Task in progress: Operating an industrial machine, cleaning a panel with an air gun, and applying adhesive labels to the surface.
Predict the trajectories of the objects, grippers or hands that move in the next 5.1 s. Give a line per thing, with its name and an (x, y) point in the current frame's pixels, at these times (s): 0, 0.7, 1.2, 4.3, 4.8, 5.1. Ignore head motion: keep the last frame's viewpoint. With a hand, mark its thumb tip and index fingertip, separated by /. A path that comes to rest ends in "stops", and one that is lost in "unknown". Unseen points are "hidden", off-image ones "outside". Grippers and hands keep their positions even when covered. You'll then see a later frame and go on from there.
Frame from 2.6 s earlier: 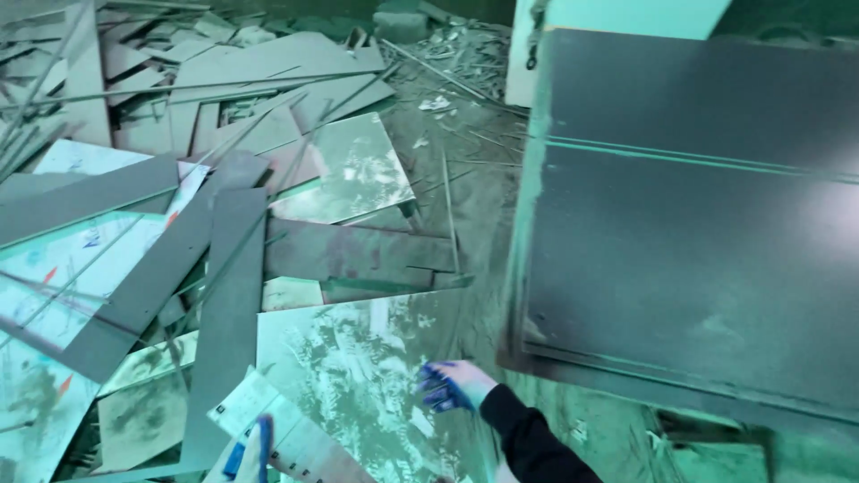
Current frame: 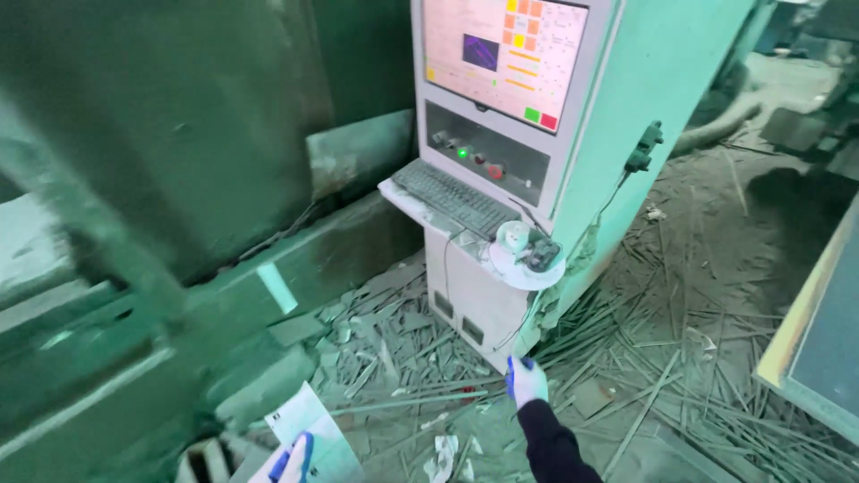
strip of white adhesive labels: (317, 440) (412, 246) (414, 235) hidden hidden hidden
black computer mouse: (541, 255) (537, 249) (536, 249) (531, 229) stops
left hand: (307, 437)/(312, 441) (407, 242)/(407, 239) (410, 228)/(410, 230) unknown
right hand: (510, 354)/(510, 362) (526, 247)/(553, 242) (527, 255)/(550, 247) (529, 250)/(559, 245) stops

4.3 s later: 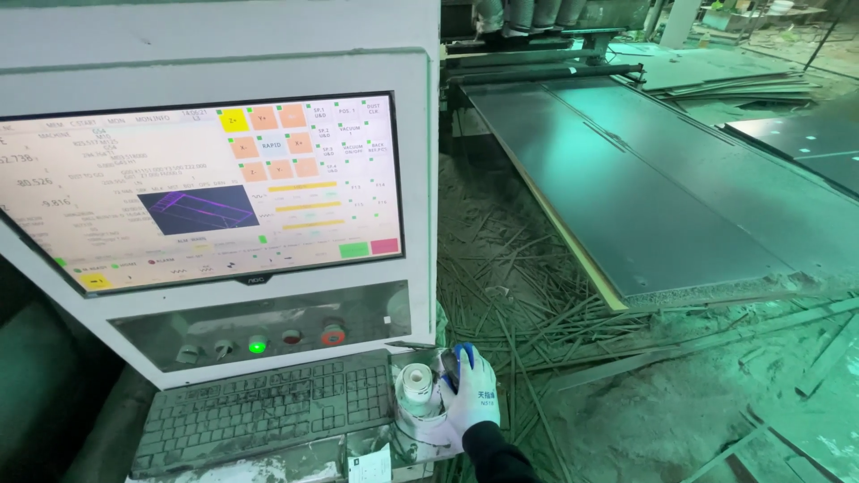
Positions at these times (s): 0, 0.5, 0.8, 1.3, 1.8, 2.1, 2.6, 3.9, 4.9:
strip of white adhesive labels: hidden hidden hidden (625, 422) outside outside outside outside (766, 109)
black computer mouse: (454, 368) (452, 366) (458, 363) (480, 371) hidden hidden hidden hidden hidden
right hand: (441, 378)/(460, 346) (442, 377)/(463, 346) (446, 377)/(468, 344) (699, 432)/(671, 412) outside outside outside outside (779, 89)/(775, 93)

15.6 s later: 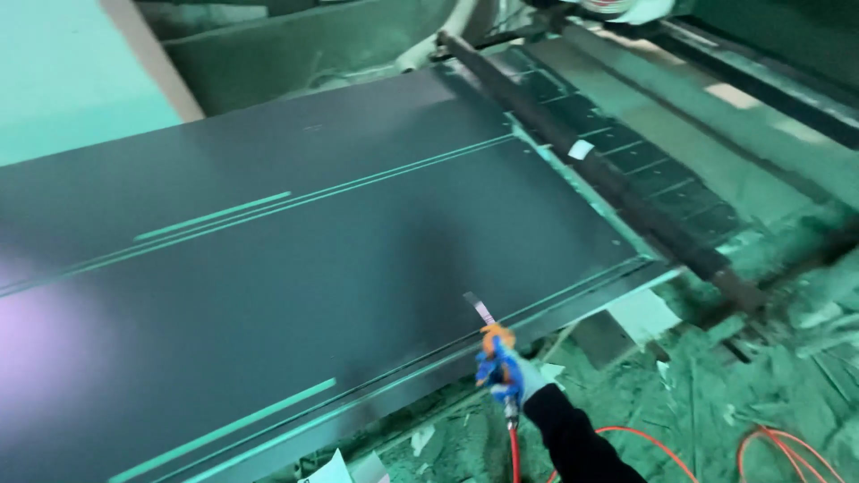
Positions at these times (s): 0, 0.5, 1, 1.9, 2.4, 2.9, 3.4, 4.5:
strip of white adhesive labels: hidden hidden (460, 369) (553, 358) (574, 318) (589, 293) (565, 288) (402, 239)
orange air gun with red hose: (498, 343) (667, 254) (587, 279) (782, 370) (785, 354) (789, 308) stops
right hand: (495, 336)/(482, 358) (675, 240)/(644, 252) (577, 281)/(554, 294) (734, 373)/(758, 373) (758, 370)/(762, 373) (598, 295)/(585, 280) (583, 256)/(592, 266) (474, 302)/(469, 287)

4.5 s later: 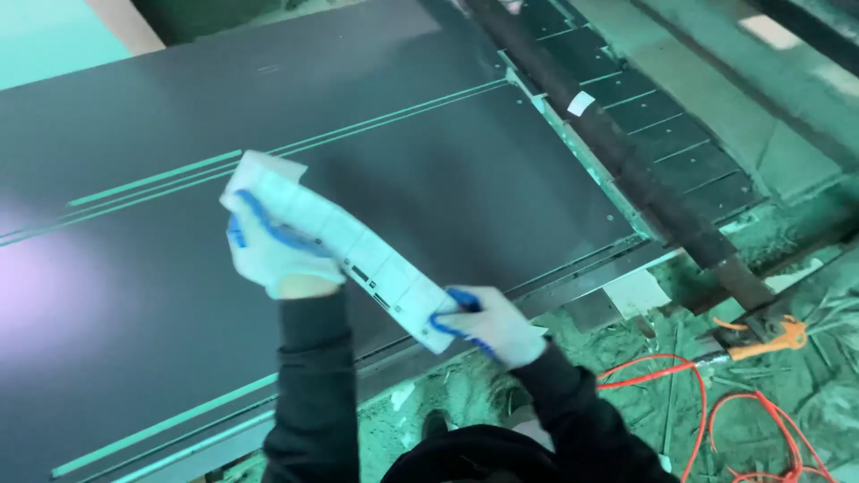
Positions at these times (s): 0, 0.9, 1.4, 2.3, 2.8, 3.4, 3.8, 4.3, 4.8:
strip of white adhesive labels: (346, 248) (606, 147) (661, 146) (629, 163) (648, 170) (583, 192) (555, 208) (555, 230) (487, 251)
left hand: (246, 185)/(255, 195) (617, 150)/(590, 56) (671, 110)/(682, 89) (650, 120)/(651, 114) (646, 186)/(601, 124) (572, 177)/(554, 157) (533, 187)/(533, 180) (527, 199)/(538, 210) (466, 232)/(472, 233)
right hand: (429, 322)/(426, 303) (663, 115)/(675, 131) (719, 112)/(710, 112) (671, 128)/(672, 124) (634, 141)/(626, 140) (605, 156)/(594, 147) (579, 176)/(575, 149) (547, 160)/(537, 161) (469, 185)/(459, 178)

